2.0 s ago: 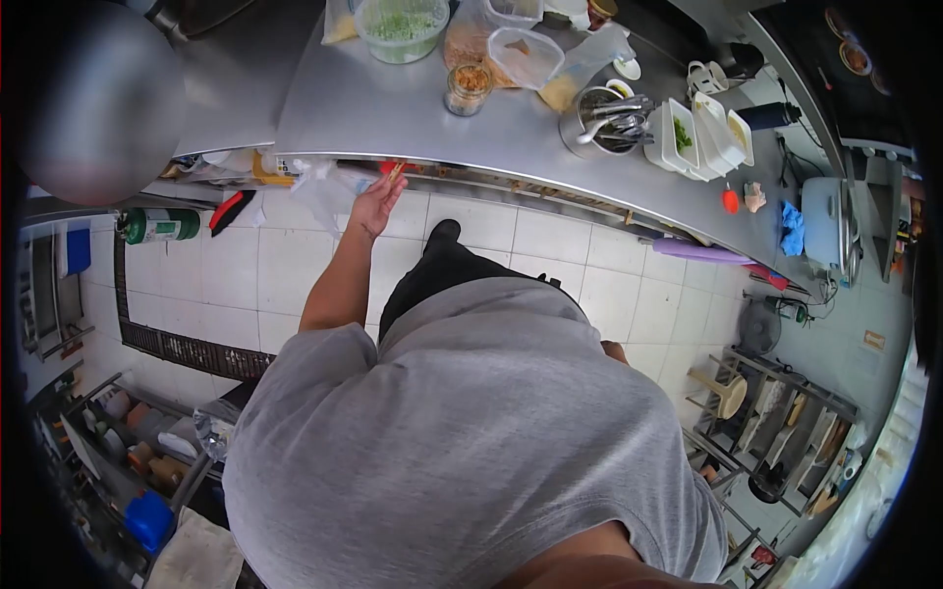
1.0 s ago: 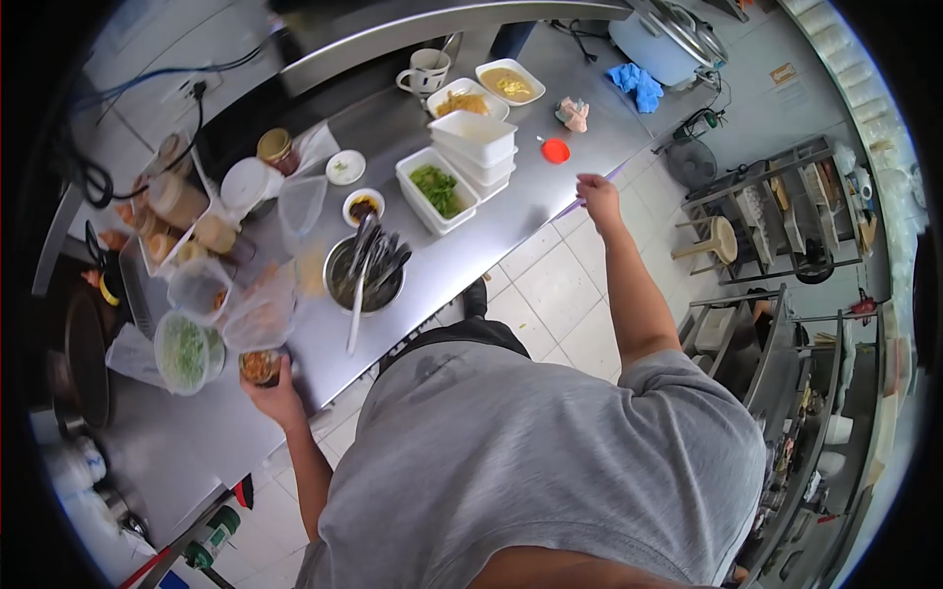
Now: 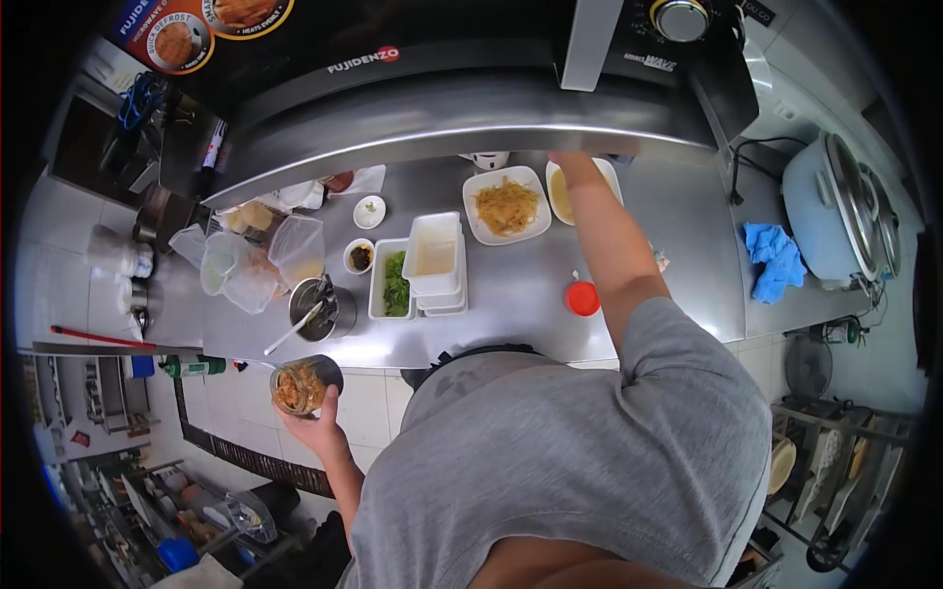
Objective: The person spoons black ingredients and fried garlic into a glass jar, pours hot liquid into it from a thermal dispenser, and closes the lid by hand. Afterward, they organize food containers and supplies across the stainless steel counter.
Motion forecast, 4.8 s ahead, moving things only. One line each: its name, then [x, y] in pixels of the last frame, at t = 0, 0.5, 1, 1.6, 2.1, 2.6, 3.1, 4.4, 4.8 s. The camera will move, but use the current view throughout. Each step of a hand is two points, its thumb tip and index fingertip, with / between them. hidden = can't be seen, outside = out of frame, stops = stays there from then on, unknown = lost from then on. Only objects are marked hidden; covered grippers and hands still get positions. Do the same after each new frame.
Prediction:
glass jar of fried garlic: [305, 386] [330, 369] [344, 385] [415, 356] [527, 324] [521, 319] stops
steel thermal carafe with black top: hidden hidden [530, 147] [565, 200] [478, 397] [395, 415] [338, 411] [328, 408] [325, 408]
left hand: [332, 386]/[285, 376] [360, 377]/[312, 360] [375, 392]/[324, 376] [445, 384]/[392, 331] [523, 351]/[517, 304] [491, 358]/[488, 321] [491, 359]/[491, 331] stops
right hand: [535, 114]/[538, 113] [525, 103]/[528, 104] [537, 82]/[538, 87] [659, 91]/[653, 100] [620, 279]/[654, 309] [509, 327]/[567, 346] [498, 316]/[550, 335] [499, 315]/[554, 327] [498, 312]/[550, 323]

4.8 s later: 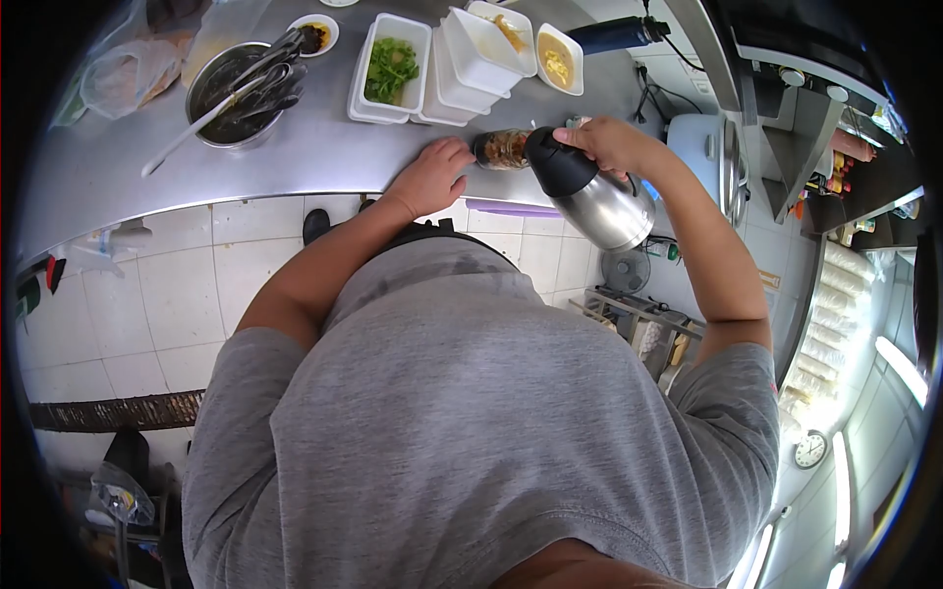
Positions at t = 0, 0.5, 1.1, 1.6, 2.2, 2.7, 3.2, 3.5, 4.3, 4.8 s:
left hand: [463, 180]/[471, 158] [463, 179]/[471, 158] [565, 210]/[546, 199] [578, 194]/[579, 201] [573, 185]/[577, 210] [574, 183]/[578, 210] [579, 186]/[577, 207] [580, 188]/[572, 203] stops
right hand: [553, 131]/[595, 156] [557, 132]/[597, 157] [565, 132]/[607, 163] [574, 131]/[591, 140] [578, 149]/[558, 123] [579, 144]/[562, 119] [552, 139]/[605, 143] [548, 134]/[599, 149] [555, 131]/[589, 149] [563, 128]/[589, 142]

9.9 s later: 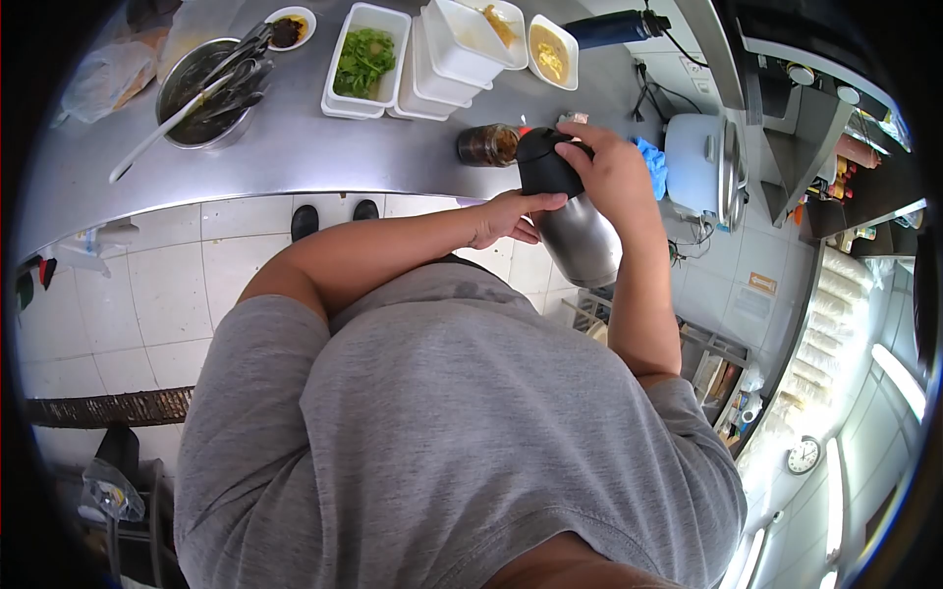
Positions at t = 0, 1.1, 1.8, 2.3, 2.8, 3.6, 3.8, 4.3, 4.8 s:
glass jar of fried garlic: [488, 144] [488, 144] [488, 144] [488, 144] [488, 144] [483, 145] [478, 144] [476, 138] [470, 152]
steel thermal carafe with black top: [569, 208] [567, 219] [571, 210] [563, 214] [586, 220] [684, 184] [678, 149] [701, 129] [701, 129]
red jar lid: [525, 131] [525, 131] [525, 131] [525, 131] [525, 131] [525, 131] [525, 131] [517, 144] [489, 136]
left hand: [561, 195]/[557, 209] [552, 217]/[530, 201] [556, 192]/[546, 207] [559, 221]/[539, 203] [510, 234]/[501, 201] [499, 172]/[480, 117] [498, 169]/[472, 123] [499, 161]/[464, 121] [493, 159]/[473, 121]
right hand: [563, 145]/[568, 123] [570, 184]/[589, 150] [569, 160]/[578, 124] [575, 187]/[601, 144] [583, 209]/[615, 194] [666, 179]/[677, 186] [663, 146]/[674, 150] [541, 157]/[542, 131] [520, 163]/[536, 142]

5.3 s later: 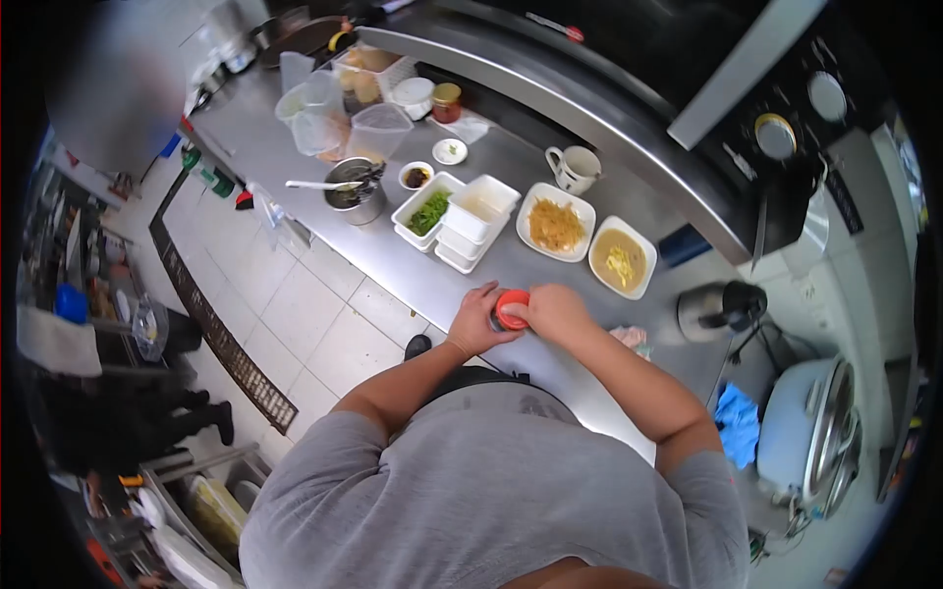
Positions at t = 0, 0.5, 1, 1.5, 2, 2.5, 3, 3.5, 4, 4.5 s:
glass jar of fried garlic: [501, 318] [502, 322] [489, 291] [236, 201] [178, 171] [161, 186] [165, 172] [162, 175] [185, 113] [206, 76]
red jar lid: [511, 308] [509, 304] [523, 271] [268, 155] [173, 137] [144, 152] [166, 142] [147, 152] [168, 93] [192, 61]
left hand: [517, 336]/[511, 293] [517, 336]/[512, 293] [507, 343]/[532, 249] [221, 233]/[257, 184] [167, 195]/[189, 149] [144, 217]/[176, 155] [157, 196]/[173, 154] [154, 194]/[171, 157] [177, 131]/[196, 101] [200, 89]/[216, 66]
right hand: [512, 316]/[531, 300] [497, 323]/[521, 297] [487, 319]/[493, 235] [211, 193]/[218, 147] [138, 173]/[147, 146] [119, 194]/[114, 182] [116, 175]/[159, 133] [117, 170]/[130, 151] [161, 105]/[140, 117] [168, 77]/[177, 62]

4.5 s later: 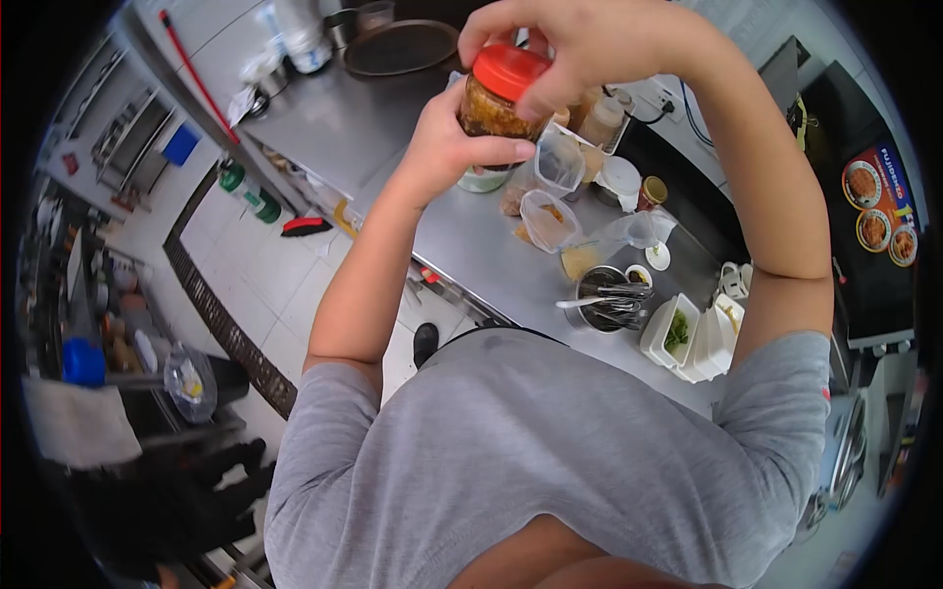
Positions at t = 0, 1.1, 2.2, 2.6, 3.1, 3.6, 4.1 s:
glass jar of fried garlic: [498, 112] [404, 62] [406, 55] [402, 55] [400, 45] stops
red jar lid: [511, 72] [376, 13] [406, 15] [374, 9] [373, 2] outside outside
left hand: [527, 153]/[512, 98] [378, 73]/[450, 44] [397, 76]/[443, 39] [383, 76]/[443, 36] [393, 63]/[438, 28] stops
right hand: [545, 113]/[497, 60] [377, 39]/[371, 6] [391, 45]/[412, 5] [402, 24]/[355, 6] [363, 23]/outside [380, 19]/outside [377, 19]/outside

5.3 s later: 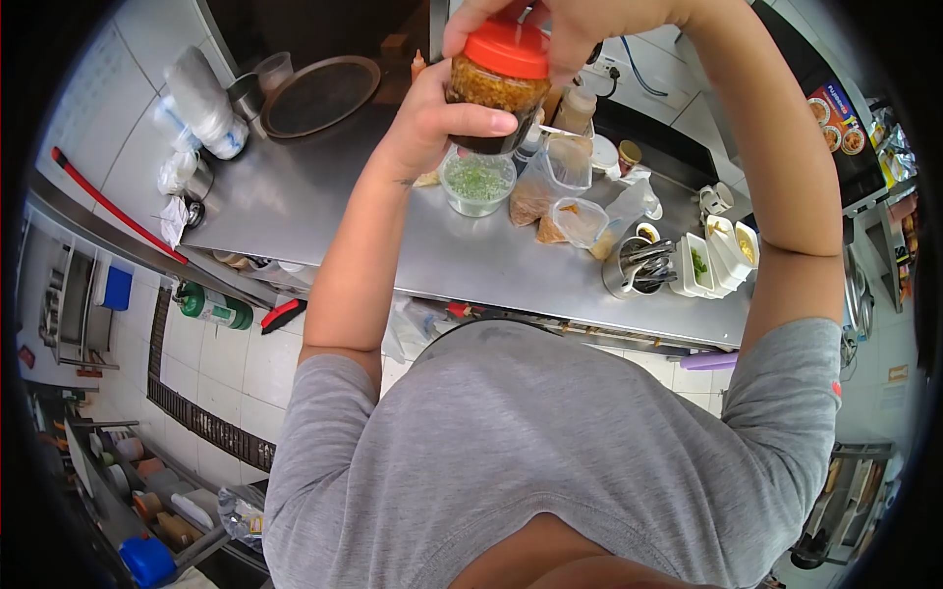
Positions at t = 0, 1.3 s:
glass jar of fried garlic: [495, 96] [518, 198]
red jar lid: [508, 47] [535, 182]
left hand: [504, 123]/[520, 71] [548, 216]/[523, 165]
right hand: [557, 70]/[471, 36] [554, 201]/[521, 171]

